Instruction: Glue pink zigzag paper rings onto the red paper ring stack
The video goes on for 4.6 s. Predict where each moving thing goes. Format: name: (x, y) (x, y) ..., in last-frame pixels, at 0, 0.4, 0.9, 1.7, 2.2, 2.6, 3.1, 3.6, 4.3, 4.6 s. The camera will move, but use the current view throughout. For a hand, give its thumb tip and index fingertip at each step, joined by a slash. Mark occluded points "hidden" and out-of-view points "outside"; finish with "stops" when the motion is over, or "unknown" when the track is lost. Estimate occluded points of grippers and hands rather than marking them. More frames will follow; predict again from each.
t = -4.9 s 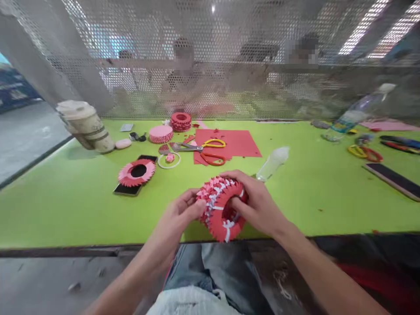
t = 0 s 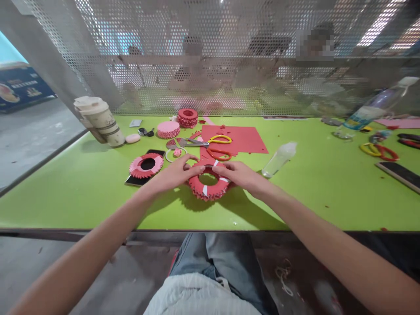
pink and red zigzag paper ring: (146, 164) (146, 164) (146, 164) (151, 165) (154, 161) (188, 143) (182, 144) stops
pink and red zigzag paper ring: (146, 167) (146, 167) (146, 167) (151, 168) (154, 162) (188, 145) (182, 147) stops
left hand: (208, 172)/(200, 164) (208, 167)/(198, 169) (199, 199)/(198, 158) (156, 177)/(149, 152) (160, 169)/(157, 147) (195, 150)/(189, 133) (157, 175)/(148, 162) (156, 174)/(150, 164) (155, 174)/(149, 162) (156, 172)/(149, 158)
right hand: (209, 170)/(213, 180) (208, 166)/(218, 176) (214, 192)/(218, 157) (241, 179)/(246, 164) (249, 180)/(254, 167) (251, 185)/(255, 171) (248, 184)/(252, 171) stops

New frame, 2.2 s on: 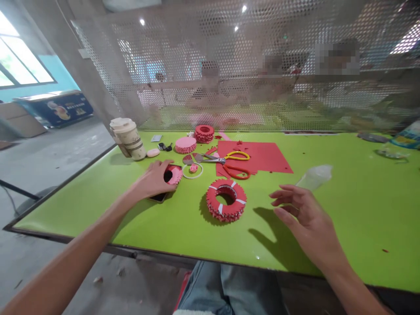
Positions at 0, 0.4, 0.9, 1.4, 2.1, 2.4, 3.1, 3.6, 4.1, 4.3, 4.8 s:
pink and red zigzag paper ring: (171, 175) (204, 158) (198, 159) stops
pink and red zigzag paper ring: (171, 177) (204, 160) (198, 162) stops
left hand: (176, 183)/(175, 162) (211, 165)/(205, 148) (173, 189)/(165, 175) (172, 188)/(166, 178) (172, 188)/(166, 176) (173, 187)/(166, 172) (170, 174)/(166, 159) (211, 223)/(207, 172) (216, 219)/(210, 176) (220, 216)/(212, 176) (217, 220)/(215, 181)
right hand: (273, 205)/(278, 190) (276, 211)/(279, 194) (272, 209)/(276, 193) (270, 206)/(276, 193) (271, 208)/(277, 193) (269, 208)/(275, 193) (267, 211)/(272, 196) (246, 222)/(243, 187) (241, 216)/(235, 184) (241, 217)/(235, 186) (242, 221)/(235, 187)

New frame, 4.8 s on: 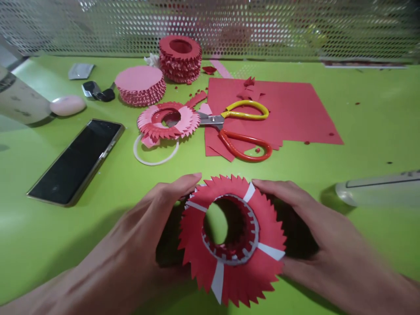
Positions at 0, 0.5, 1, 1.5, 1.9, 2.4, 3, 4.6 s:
red paper ring stack with white marks: (232, 238) (231, 237) (230, 236) (230, 236) (230, 232) (230, 238) (225, 235) (223, 220)
left hand: (205, 261)/(202, 179) (211, 261)/(210, 189) (210, 258)/(212, 181) (215, 262)/(213, 189) (204, 265)/(207, 181) outside/(201, 245) (184, 274)/(199, 230) (203, 261)/(210, 175)
right hand: (251, 242)/(246, 187) (246, 244)/(246, 190) (247, 245)/(246, 189) (248, 244)/(247, 190) (247, 249)/(247, 187) outside/(264, 228) (260, 286)/(254, 225) unknown

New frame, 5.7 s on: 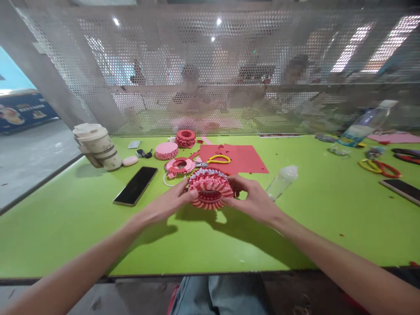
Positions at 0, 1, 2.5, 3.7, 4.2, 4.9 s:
red paper ring stack with white marks: (210, 189) (209, 191) (209, 194) (202, 198) stops
left hand: (206, 197)/(203, 182) (202, 190)/(198, 184) (192, 200)/(200, 180) (191, 193)/(196, 170) stops
right hand: (221, 199)/(217, 185) (218, 195)/(216, 189) (224, 202)/(221, 184) (216, 218)/(212, 191) (216, 220)/(212, 194) (216, 223)/(210, 197)

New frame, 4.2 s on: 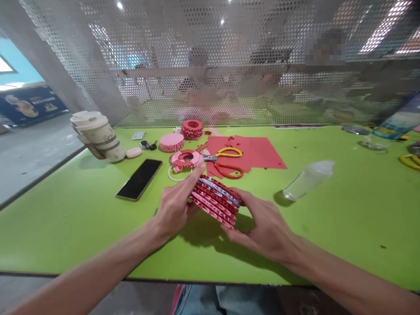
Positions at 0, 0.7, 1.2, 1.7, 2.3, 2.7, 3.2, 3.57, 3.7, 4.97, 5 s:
pink and red zigzag paper ring: (187, 158) (187, 158) (187, 158) (191, 158) (203, 149) (218, 167) (231, 155) (252, 139) (252, 139) (245, 144) (244, 144)
pink and red zigzag paper ring: (187, 161) (187, 161) (187, 161) (191, 160) (203, 151) (214, 175) (209, 169) (209, 165) (222, 179) (217, 190) (217, 190)
left hand: (201, 191)/(207, 164) (201, 191)/(206, 167) (205, 209)/(205, 168) (192, 169)/(192, 165) (202, 162)/(203, 147) (203, 163)/(206, 156) (195, 161)/(195, 155) (210, 189)/(214, 176) (215, 202)/(227, 199) (212, 212)/(221, 178) (212, 213)/(220, 175)
right hand: (227, 222)/(223, 192) (227, 224)/(221, 195) (232, 212)/(224, 190) (230, 220)/(219, 193) (258, 180)/(257, 167) (228, 164)/(228, 161) (243, 155)/(245, 156) (262, 144)/(264, 149) (263, 144)/(265, 147) (256, 147)/(260, 151) (256, 147)/(260, 151)

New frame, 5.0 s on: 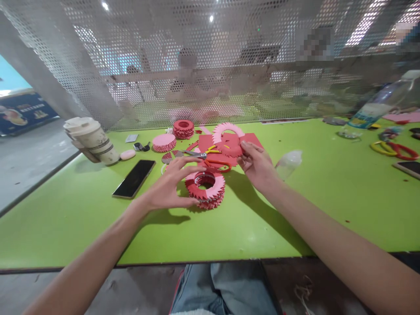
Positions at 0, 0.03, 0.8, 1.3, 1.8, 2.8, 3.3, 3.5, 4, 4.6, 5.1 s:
pink and red zigzag paper ring: (229, 140) (229, 140) (227, 142) (227, 145) (225, 146) (214, 163) (209, 171) (208, 173) (206, 180) stops
pink and red zigzag paper ring: (205, 183) (205, 183) (204, 184) (192, 162) (203, 182) (206, 184) stops
left hand: (201, 203)/(207, 172) (201, 203)/(207, 169) (201, 202)/(204, 195) (180, 161)/(172, 152) (201, 200)/(199, 168) (206, 207)/(192, 156) (206, 205)/(189, 152) (207, 206)/(188, 152) (207, 205)/(194, 155) (209, 203)/(199, 156) (205, 210)/(195, 154)
right hand: (238, 142)/(243, 145) (238, 142)/(243, 146) (236, 143)/(241, 147) (234, 144)/(241, 148) (232, 146)/(239, 150) (221, 158)/(223, 152) (217, 165)/(217, 155) (216, 166)/(215, 157) (213, 171)/(213, 167) (212, 172)/(213, 170) (224, 165)/(219, 172)

